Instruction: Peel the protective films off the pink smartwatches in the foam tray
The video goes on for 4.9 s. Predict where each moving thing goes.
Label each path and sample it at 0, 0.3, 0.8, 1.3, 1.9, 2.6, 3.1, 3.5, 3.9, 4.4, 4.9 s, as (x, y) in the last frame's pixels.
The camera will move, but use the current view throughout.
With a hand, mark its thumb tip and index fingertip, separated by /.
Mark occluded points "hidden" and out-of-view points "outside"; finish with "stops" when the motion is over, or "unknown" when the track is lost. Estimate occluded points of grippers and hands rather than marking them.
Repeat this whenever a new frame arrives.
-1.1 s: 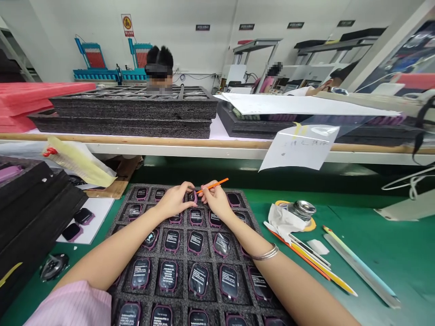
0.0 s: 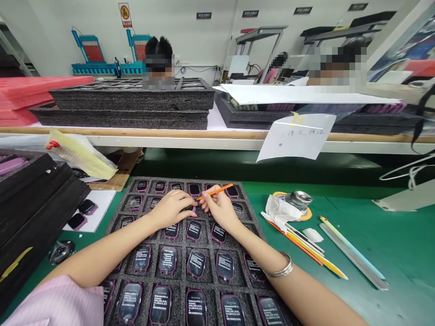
orange plastic pry stick: (215, 192) (213, 193) (219, 190) (250, 194) (242, 196) (280, 202) (270, 198) (264, 197) (262, 197) (316, 217) (277, 218)
left hand: (196, 215)/(196, 207) (196, 217)/(195, 196) (196, 216)/(196, 201) (221, 219)/(222, 209) (218, 216)/(218, 196) (224, 214)/(226, 202) (244, 217)/(244, 208) (242, 218)/(240, 195) (243, 218)/(243, 196) (255, 250)/(255, 236) (250, 246)/(248, 222)
right hand: (200, 191)/(199, 192) (199, 193)/(198, 195) (206, 189)/(205, 191) (235, 188)/(231, 191) (228, 193)/(230, 198) (262, 191)/(257, 193) (255, 189)/(250, 193) (247, 191)/(243, 192) (246, 192)/(242, 192) (295, 205)/(282, 207) (262, 211)/(259, 218)

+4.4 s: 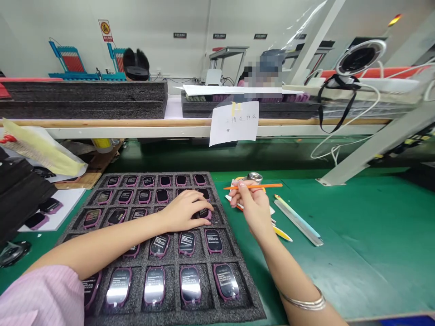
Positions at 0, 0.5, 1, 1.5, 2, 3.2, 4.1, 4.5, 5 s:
orange plastic pry stick: (254, 187) (230, 195) (229, 195) (220, 191) (204, 195) (180, 199) (187, 215) (183, 219) (217, 200)
left hand: (212, 225)/(214, 214) (210, 224)/(209, 203) (206, 228)/(201, 211) (187, 224)/(189, 214) (188, 227)/(188, 199) (165, 230)/(165, 205) (159, 259)/(162, 242) (163, 263)/(163, 228) (171, 264)/(175, 238)
right hand: (236, 177)/(232, 184) (217, 190)/(218, 199) (214, 191)/(212, 199) (206, 188)/(206, 192) (189, 194)/(196, 200) (165, 200)/(174, 203) (169, 217)/(177, 222) (166, 223)/(172, 229) (194, 201)/(200, 206)

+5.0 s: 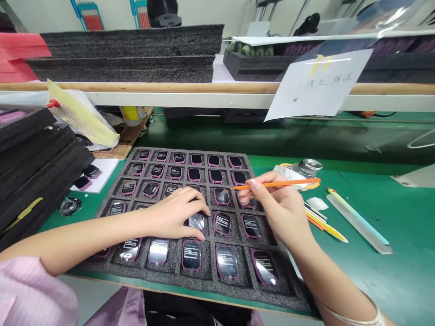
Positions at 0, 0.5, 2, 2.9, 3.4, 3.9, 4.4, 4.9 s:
orange plastic pry stick: (275, 184) (262, 202) (317, 215) (301, 212) (296, 211) (297, 212) (295, 213) (301, 213)
pink smartwatch: (197, 222) hidden hidden hidden hidden hidden hidden (191, 189)
pink smartwatch: (222, 223) (212, 219) hidden hidden hidden hidden hidden (216, 190)
pink smartwatch: (251, 225) (251, 225) (251, 225) (249, 222) (249, 222) (248, 223) (247, 223) (243, 194)
left hand: (207, 240)/(209, 216) (226, 235)/(225, 223) (263, 248)/(261, 226) (260, 247)/(259, 212) (260, 246)/(258, 215) (258, 246)/(256, 215) (256, 244)/(255, 216) (224, 304)/(253, 269)
right hand: (244, 182)/(246, 188) (241, 198)/(243, 206) (286, 204)/(283, 212) (272, 205)/(276, 215) (272, 205)/(275, 215) (272, 205)/(275, 215) (271, 206)/(274, 216) (279, 202)/(272, 208)

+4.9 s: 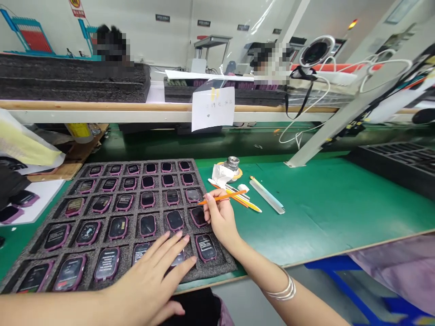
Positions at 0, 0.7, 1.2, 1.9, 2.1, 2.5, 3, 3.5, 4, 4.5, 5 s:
orange plastic pry stick: (222, 197) (223, 182) (213, 191) (209, 192) (201, 191) (183, 189) (184, 197) (182, 195) (182, 192) (158, 193) (160, 198)
black foam tray of watches: (136, 203) (135, 182) stops
pink smartwatch: (206, 247) (206, 247) (188, 215) stops
pink smartwatch: (176, 254) (176, 254) (176, 254) (176, 254) (176, 254) (164, 217) stops
pink smartwatch: (141, 254) (141, 254) (141, 254) (141, 254) (141, 254) (141, 254) (141, 254) (141, 254) (141, 254) (136, 215) (128, 219)
left hand: (178, 297)/(194, 253) (197, 233)/(200, 211) (194, 222)/(194, 212) (188, 226)/(177, 213) (173, 225)/(173, 215) (168, 226)/(170, 216) (168, 230)/(165, 209) (165, 224)/(165, 207) (148, 223)/(148, 213) (140, 227)/(144, 216) (143, 232)/(140, 210)
right hand: (207, 193)/(207, 199) (208, 175)/(206, 179) (199, 187)/(204, 196) (196, 189)/(201, 199) unknown

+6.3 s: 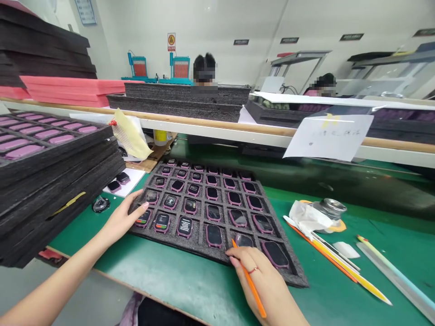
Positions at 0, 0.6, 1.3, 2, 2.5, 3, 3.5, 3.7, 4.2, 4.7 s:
orange plastic pry stick: (249, 279) (241, 225) (230, 222) (230, 225) (203, 212) (201, 221) (205, 219) (185, 221) (172, 219) (171, 224)
black foam tray of watches: (203, 193) (215, 200) stops
pink smartwatch: (185, 226) (185, 226) (195, 231) (197, 236) stops
pink smartwatch: (162, 222) (162, 222) (162, 222) (162, 222) (167, 235) (169, 234) (174, 239) stops
pink smartwatch: (143, 217) (143, 217) (143, 217) (143, 217) (143, 217) (143, 217) (143, 217) (146, 232) stops
left hand: (148, 202)/(144, 191) (199, 260)/(205, 237) (202, 247)/(203, 230) (183, 246)/(180, 231) (176, 248)/(176, 236) (176, 249)/(173, 222) (165, 248)/(162, 231) (158, 245)/(157, 229) (150, 242)/(148, 223) (150, 242)/(146, 220)
right hand: (235, 261)/(225, 255) (219, 215)/(214, 224) (212, 215)/(217, 228) (212, 218)/(217, 231) (187, 207)/(190, 216) (185, 220)/(186, 228) (187, 216)/(189, 222) (168, 216)/(170, 219) (155, 216)/(160, 223) (156, 223)/(158, 228)

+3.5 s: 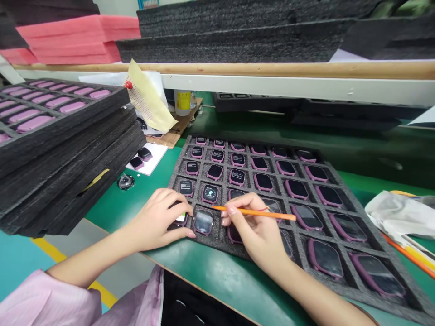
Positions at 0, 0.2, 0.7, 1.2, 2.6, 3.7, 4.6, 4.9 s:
orange plastic pry stick: (253, 212) (225, 212) (205, 207) (204, 212) hidden (217, 163) (215, 175) (214, 177)
pink smartwatch: (179, 218) (173, 217) (171, 215) (171, 215) hidden (178, 212) stops
left hand: (196, 236)/(191, 215) (188, 231)/(185, 212) (179, 228)/(175, 206) (177, 226)/(172, 203) (179, 226)/(180, 209) (194, 197)/(192, 187) (193, 200)/(189, 175) (193, 199)/(190, 175)
right hand: (226, 206)/(227, 211) (203, 205)/(203, 207) (185, 204)/(189, 209) (186, 210)/(187, 215) unknown

